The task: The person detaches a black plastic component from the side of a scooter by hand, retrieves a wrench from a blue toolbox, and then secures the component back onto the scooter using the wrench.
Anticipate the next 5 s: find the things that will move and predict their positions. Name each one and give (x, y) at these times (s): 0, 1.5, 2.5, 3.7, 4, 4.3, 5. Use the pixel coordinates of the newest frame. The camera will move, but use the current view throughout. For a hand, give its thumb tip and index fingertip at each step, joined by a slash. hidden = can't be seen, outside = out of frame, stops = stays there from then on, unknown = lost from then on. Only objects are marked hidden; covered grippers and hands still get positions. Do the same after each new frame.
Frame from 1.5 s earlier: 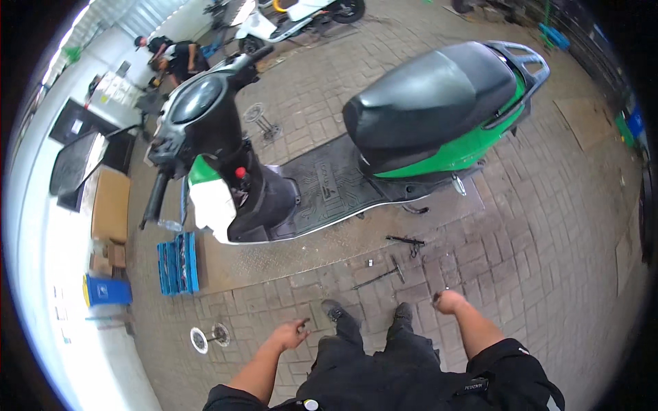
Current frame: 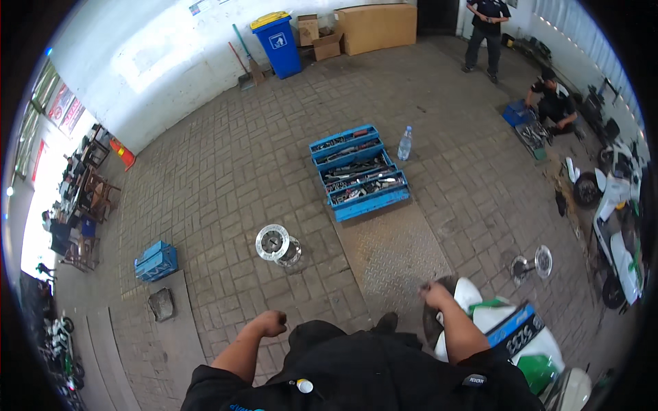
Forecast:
silver locking pliers with red label: hidden hidden hidden (415, 166) (384, 203) (381, 228) (361, 402)
left hand: (285, 329)/(281, 323) (349, 224)/(342, 226) (352, 228)/(344, 228) (330, 216)/(322, 214) (350, 203)/(354, 205) (364, 236)/(372, 237) (356, 391)/(356, 388)
right hand: (418, 292)/(425, 288) (386, 161)/(386, 160) (386, 164)/(386, 164) (418, 169)/(423, 175) (383, 213)/(381, 222) (370, 242)/(371, 247) (358, 401)/(361, 393)

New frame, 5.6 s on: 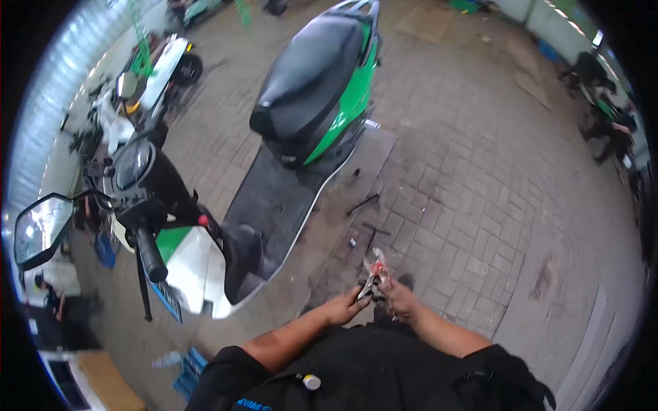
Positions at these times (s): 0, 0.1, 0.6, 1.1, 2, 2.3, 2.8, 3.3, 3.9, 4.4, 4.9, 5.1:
silver locking pliers with red label: (375, 274) (392, 267) (383, 241) (376, 222) (335, 219) (331, 220) (329, 218) stops
left hand: (363, 299)/(361, 294) (361, 306)/(356, 298) (349, 349)/(348, 356) (327, 230)/(312, 231) (311, 216)/(315, 215) (313, 213)/(318, 214) (312, 213)/(317, 213) (312, 213)/(317, 214) (312, 212)/(316, 216) (313, 212)/(317, 216) (334, 215)/(333, 219) (333, 213)/(333, 216)
right hand: (379, 280)/(372, 276) (392, 273)/(384, 268) (385, 244)/(379, 242) (381, 228)/(378, 228) (338, 226)/(332, 218) (337, 227)/(330, 220) (335, 226)/(328, 217) (333, 225)/(328, 219) (331, 223)/(327, 219) (332, 224)/(329, 220) (334, 226)/(324, 213) (337, 225)/(329, 207)

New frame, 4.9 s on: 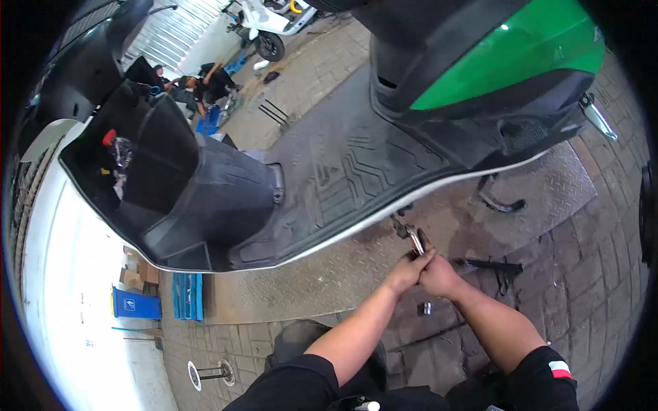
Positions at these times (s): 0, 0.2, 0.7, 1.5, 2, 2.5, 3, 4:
right hand: (414, 269)/(417, 234) (420, 272)/(434, 229) (424, 292)/(438, 241) (421, 298)/(421, 305) (418, 299)/(427, 301) (422, 299)/(428, 303) (422, 297)/(427, 302) (418, 294)/(436, 268)

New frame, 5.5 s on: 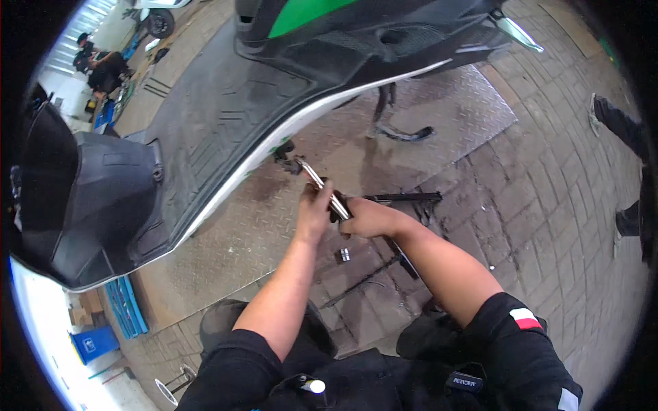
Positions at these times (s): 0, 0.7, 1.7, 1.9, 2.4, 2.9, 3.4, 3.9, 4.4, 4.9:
silver locking pliers with red label: (320, 185) (312, 191) (305, 199) (305, 197) (304, 196) (304, 195) (303, 195) (302, 198) (305, 198) (291, 195)
black T-handle socket wrench: (365, 279) (367, 278) (423, 193) (412, 156) (380, 158) (378, 160) (379, 160) (380, 159) (370, 156) (357, 144)
left hand: (327, 182)/(330, 184) (320, 185)/(327, 188) (317, 206)/(322, 207) (323, 209)/(321, 208) (323, 203)/(322, 201) (324, 203)/(322, 201) (321, 205)/(322, 209) (325, 206)/(323, 216) (329, 204)/(324, 217) (318, 200)/(316, 211)
right hand: (345, 230)/(344, 222) (400, 249)/(409, 242) (460, 175)/(467, 170) (476, 154)/(478, 157) (449, 146)/(449, 151) (450, 144)/(448, 149) (445, 137)/(455, 152) (450, 123)/(460, 130) (442, 109)/(459, 129) (439, 96)/(459, 118)

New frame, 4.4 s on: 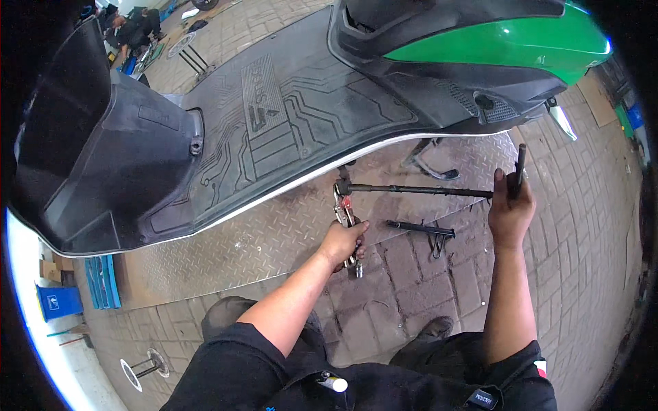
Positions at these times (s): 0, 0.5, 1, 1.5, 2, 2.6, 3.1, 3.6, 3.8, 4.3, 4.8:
silver locking pliers with red label: (344, 212) (333, 206) (336, 212) (333, 213) (340, 214) (345, 210) (322, 212) (318, 216) (311, 216) (312, 213) (318, 220)
black T-handle socket wrench: (427, 190) (420, 180) (421, 188) (418, 191) (423, 181) (418, 174) (404, 192) (404, 186) (403, 179) (405, 171) (402, 202)
small black plastic component: (343, 187) (330, 179) (333, 187) (331, 188) (337, 189) (338, 188) (314, 188) (312, 190) (307, 188) (306, 187) (322, 194)
left hand: (367, 223)/(360, 233) (358, 217)/(354, 227) (358, 220)/(353, 230) (354, 221)/(347, 229) (357, 216)/(354, 230) (362, 210)/(362, 225) (337, 212)/(340, 218) (335, 221)/(335, 226) (331, 222)/(329, 230) (335, 221)/(332, 234) (332, 230)/(332, 238)
right hand: (497, 169)/(504, 186) (501, 159)/(507, 179) (503, 174)/(504, 168) (474, 182)/(488, 175) (476, 154)/(495, 167) (495, 134)/(506, 146) (457, 199)/(472, 178) (455, 190)/(467, 163) (451, 184)/(473, 152) (460, 160)/(481, 151) (472, 216)/(474, 202)

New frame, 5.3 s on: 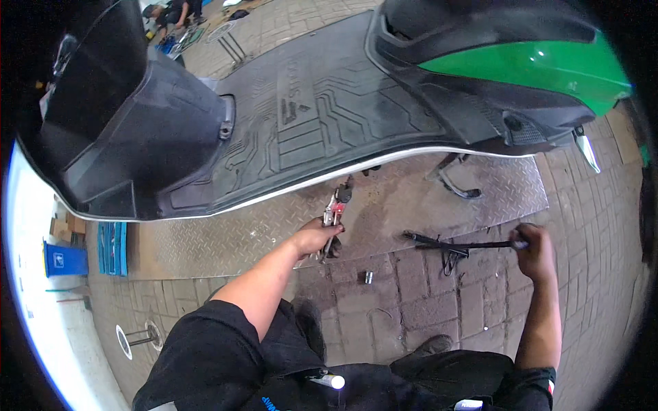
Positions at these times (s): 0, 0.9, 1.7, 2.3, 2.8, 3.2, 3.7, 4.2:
black T-handle socket wrench: (468, 246) (424, 303) (424, 303) hidden hidden hidden hidden hidden
left hand: (342, 226)/(342, 231) (288, 340)/(289, 317) outside/(156, 397) (120, 380)/(124, 378) (85, 333)/(93, 336) (85, 297)/(92, 300) (86, 278)/(93, 280) (86, 282)/(92, 282)
right hand: (512, 239)/(512, 238) (453, 349)/(461, 345) (452, 367)/(470, 342) (80, 287)/(90, 270) (90, 191)/(96, 184) (74, 215)/(79, 210) (117, 264)/(119, 265) (121, 272)/(124, 272)

